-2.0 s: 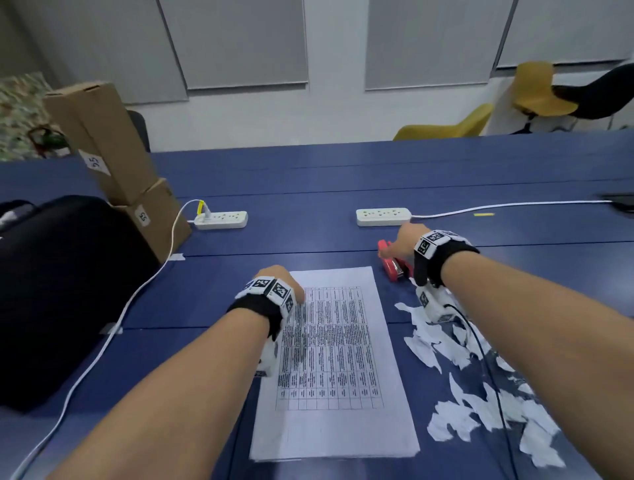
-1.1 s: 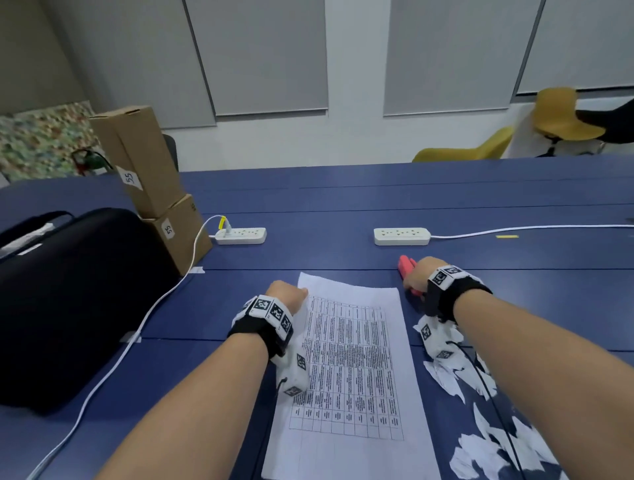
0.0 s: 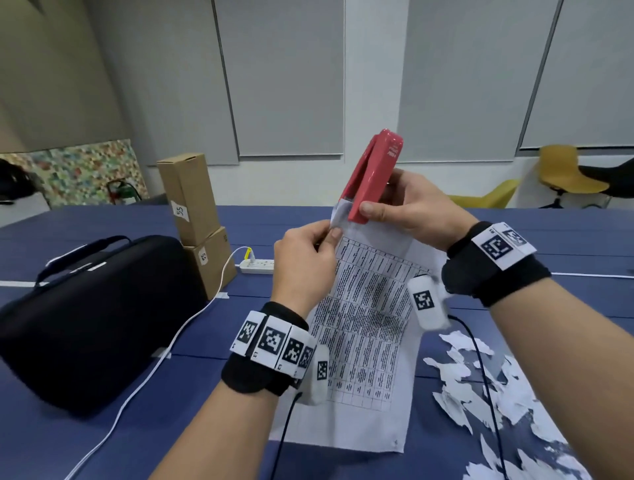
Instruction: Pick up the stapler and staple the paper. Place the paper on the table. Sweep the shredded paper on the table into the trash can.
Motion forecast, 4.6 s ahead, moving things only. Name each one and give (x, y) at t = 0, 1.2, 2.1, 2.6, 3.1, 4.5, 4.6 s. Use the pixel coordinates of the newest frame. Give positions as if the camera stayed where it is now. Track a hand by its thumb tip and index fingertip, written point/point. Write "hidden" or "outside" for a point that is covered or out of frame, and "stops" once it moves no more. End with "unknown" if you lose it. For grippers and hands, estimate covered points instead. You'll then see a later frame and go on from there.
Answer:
red stapler: (372, 174) (417, 302) (420, 313) stops
printed paper sheets: (365, 327) (334, 322) (337, 298) (343, 304) stops
pile of torn paper scraps: (495, 401) (495, 401) (495, 401) (495, 401) (495, 401) (495, 401) outside
left hand: (336, 225)/(340, 235) (306, 278)/(308, 273) (307, 296)/(299, 301) (324, 300)/(311, 291) outside/(424, 442) (510, 466)/(507, 422) outside/(584, 441)
right hand: (361, 208)/(354, 183) (420, 317)/(423, 318) (376, 298)/(381, 305) (380, 284)/(382, 287) outside outside outside

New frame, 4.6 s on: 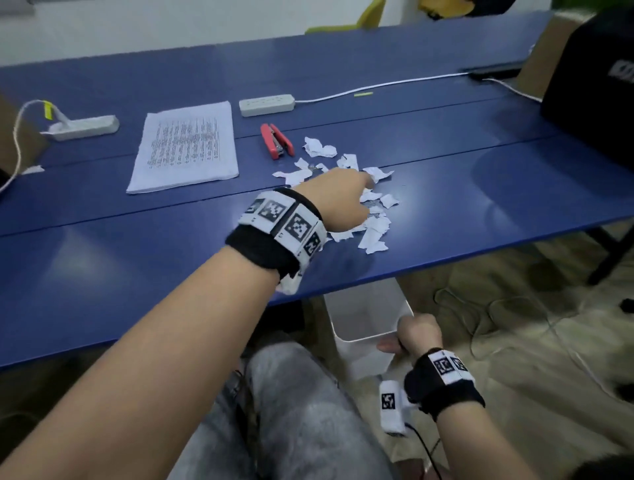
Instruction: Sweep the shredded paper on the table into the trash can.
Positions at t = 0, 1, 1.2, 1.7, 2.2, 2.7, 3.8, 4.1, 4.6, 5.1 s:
pile of torn paper scraps: (359, 198) (338, 194) (336, 197) (335, 192) (340, 181) (344, 179) (346, 178) (347, 179) (347, 170) (343, 172)
small white trash can: (368, 324) (376, 321) (386, 330) (376, 324) (382, 327) (379, 319) (383, 328) (378, 320) (385, 316) (384, 318)
left hand: (356, 204)/(368, 180) (371, 260)/(372, 234) (389, 286)/(387, 255) (334, 247)/(326, 241) (370, 249)/(370, 229) (327, 211)/(324, 211) (396, 285)/(387, 259) (391, 235)/(373, 242) (393, 206)/(371, 201) (404, 207)/(393, 202)
right hand: (406, 330)/(396, 330) (419, 336)/(408, 334) (424, 346)/(412, 342) (424, 343)/(411, 339) (432, 350)/(417, 344) (426, 335)/(414, 332) (425, 334)/(412, 331) (426, 335)/(413, 332) (432, 329)/(421, 326) (430, 331)/(419, 328)

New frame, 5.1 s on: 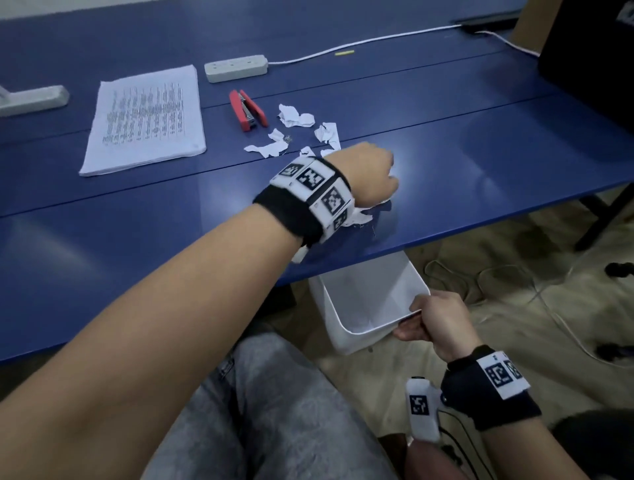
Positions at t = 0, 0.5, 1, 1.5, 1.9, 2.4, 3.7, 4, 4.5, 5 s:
pile of torn paper scraps: (317, 144) (310, 143) (310, 156) (303, 142) (313, 149) (311, 128) (346, 199) (348, 200) (355, 203) (349, 208)
small white trash can: (369, 299) (370, 296) (374, 311) (360, 306) (368, 313) (361, 304) (369, 303) (366, 300) stops
left hand: (387, 181)/(375, 176) (402, 190)/(384, 186) (402, 253)/(385, 222) (349, 197)/(338, 191) (378, 266)/(362, 237) (344, 159)/(327, 164) (314, 139)/(303, 135) (343, 138)/(322, 145) (358, 163)/(344, 166) (318, 153)/(296, 153)
right hand: (416, 311)/(405, 309) (419, 308)/(408, 305) (413, 313)/(400, 309) (407, 321)/(399, 318) (410, 319)/(400, 317) (411, 315)/(402, 312) (420, 315)/(408, 311) (414, 309)/(404, 304) (409, 303)/(398, 299) (410, 301)/(400, 295)

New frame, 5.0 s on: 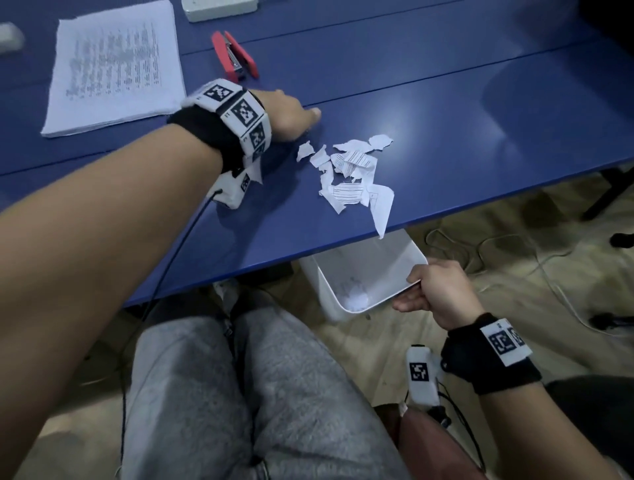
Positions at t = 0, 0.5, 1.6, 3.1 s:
pile of torn paper scraps: (353, 176) (353, 176) (392, 221) (350, 314)
small white trash can: (364, 274) (358, 278) (373, 290) (380, 300)
left hand: (317, 111)/(291, 111) (253, 118)/(251, 111) (362, 170)/(348, 172) (400, 257)/(375, 217)
right hand: (414, 279)/(403, 272) (409, 282)/(397, 278) (431, 304)/(420, 303) (420, 301)/(410, 299)

